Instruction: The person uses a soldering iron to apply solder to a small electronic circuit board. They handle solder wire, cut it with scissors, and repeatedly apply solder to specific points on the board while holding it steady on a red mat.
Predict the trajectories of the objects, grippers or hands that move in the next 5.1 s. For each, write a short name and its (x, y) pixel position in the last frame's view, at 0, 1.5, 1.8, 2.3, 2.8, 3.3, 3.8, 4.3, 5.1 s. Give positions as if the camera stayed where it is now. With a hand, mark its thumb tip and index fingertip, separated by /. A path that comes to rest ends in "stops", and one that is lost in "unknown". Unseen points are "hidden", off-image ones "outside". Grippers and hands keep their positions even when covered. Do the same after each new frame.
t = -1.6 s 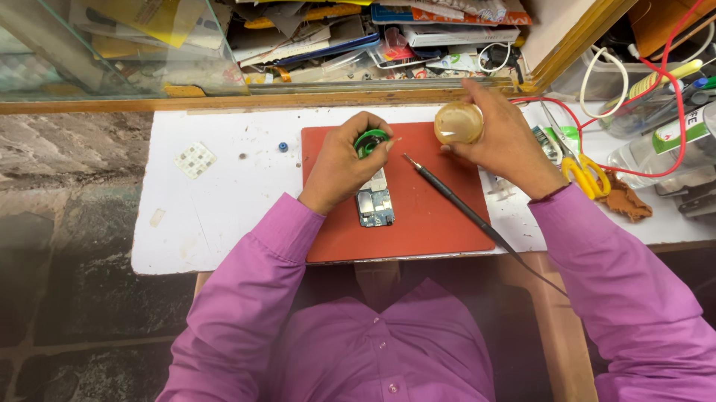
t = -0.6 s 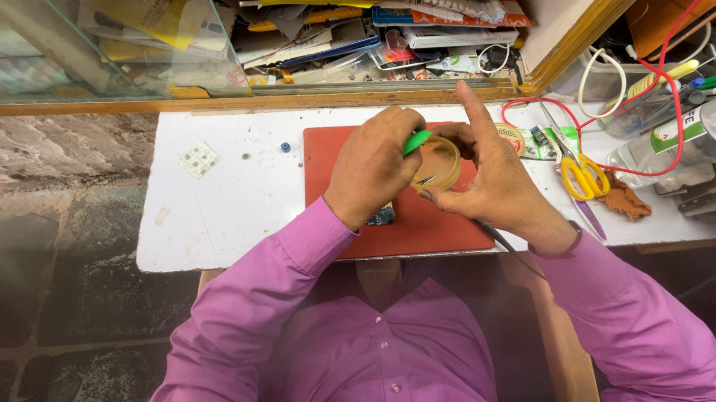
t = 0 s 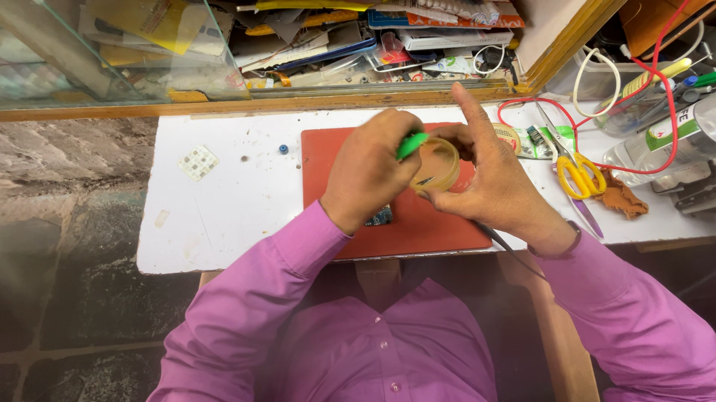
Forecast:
green solder wire spool: (411, 145) (316, 145) (318, 145) (316, 146) (319, 143) (405, 252) (470, 220) (424, 242) (357, 205)
round amber flux tub: (434, 165) (504, 138) (540, 123) (536, 118) (544, 118) stops
black soldering iron: (483, 228) (483, 228) (483, 228) (483, 228) (453, 201) (458, 192) (469, 182) (492, 225) (477, 266)
left hand: (418, 147)/(415, 133) (331, 146)/(325, 139) (333, 147)/(326, 139) (332, 147)/(325, 139) (333, 146)/(326, 140) (411, 257)/(416, 231) (487, 223)/(492, 217) (437, 247)/(440, 238) (371, 211)/(360, 197)
right hand: (429, 196)/(458, 87) (495, 152)/(529, 95) (520, 133)/(563, 90) (506, 135)/(536, 97) (489, 256)/(494, 249) (484, 234)/(493, 224) (431, 304)/(443, 294) (554, 277)/(540, 232) (471, 272)/(479, 253)

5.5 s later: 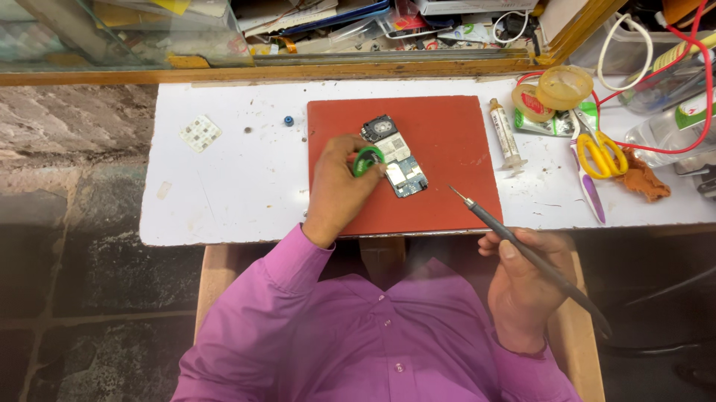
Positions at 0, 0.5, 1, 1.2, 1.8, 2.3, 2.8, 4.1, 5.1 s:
green solder wire spool: (368, 162) (379, 162) (383, 184) (384, 185) (394, 188) stops
black soldering iron: (514, 242) (520, 256) (483, 243) (483, 244) (482, 242) (482, 240) (478, 244) stops
left hand: (383, 166)/(372, 152) (396, 167)/(388, 156) (397, 189)/(389, 172) (399, 189)/(393, 173) stops
right hand: (506, 245)/(523, 232) (514, 251)/(529, 246) (464, 243)/(472, 228) (461, 240)/(470, 227) (464, 229)/(467, 221) (462, 226)/(464, 219) (459, 227)/(460, 221) stops

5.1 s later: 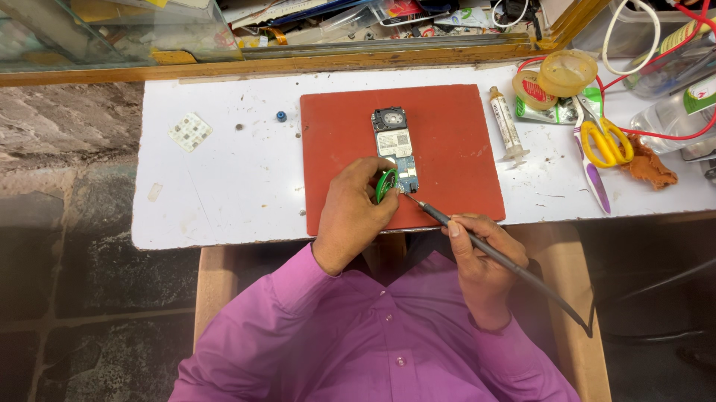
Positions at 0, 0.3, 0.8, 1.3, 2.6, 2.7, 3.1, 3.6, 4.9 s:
right hand: (453, 224)/(455, 215) (454, 223)/(455, 216) (452, 224)/(454, 216) (451, 224)/(454, 218) (454, 225)/(455, 217) (453, 225)/(455, 217) (450, 224)/(453, 216) (448, 224)/(451, 217) (469, 223)/(469, 212)

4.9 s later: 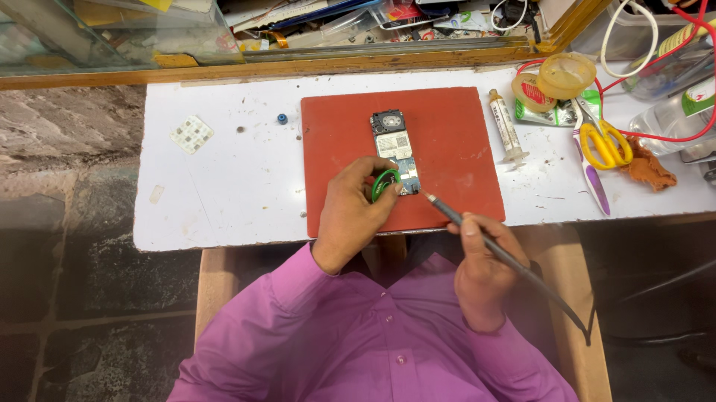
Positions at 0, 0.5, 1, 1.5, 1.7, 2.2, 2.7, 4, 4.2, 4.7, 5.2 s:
green solder wire spool: (386, 184) (397, 197) (386, 201) (378, 203) (375, 198) (380, 188) (382, 182) stops
black soldering iron: (484, 239) (468, 207) (461, 204) (459, 207) (481, 199) (476, 242) (471, 244) stops
left hand: (398, 186)/(393, 168) (409, 201)/(409, 182) (397, 200)/(393, 183) (397, 204)/(396, 189) (395, 200)/(388, 185) (391, 192)/(389, 179) stops
right hand: (469, 223)/(469, 212) (427, 207)/(453, 189) (423, 200)/(444, 191) (424, 203)/(443, 194) (461, 199)/(463, 187) (456, 231)/(459, 220) (447, 233)/(454, 220) (439, 220)/(446, 212) stops

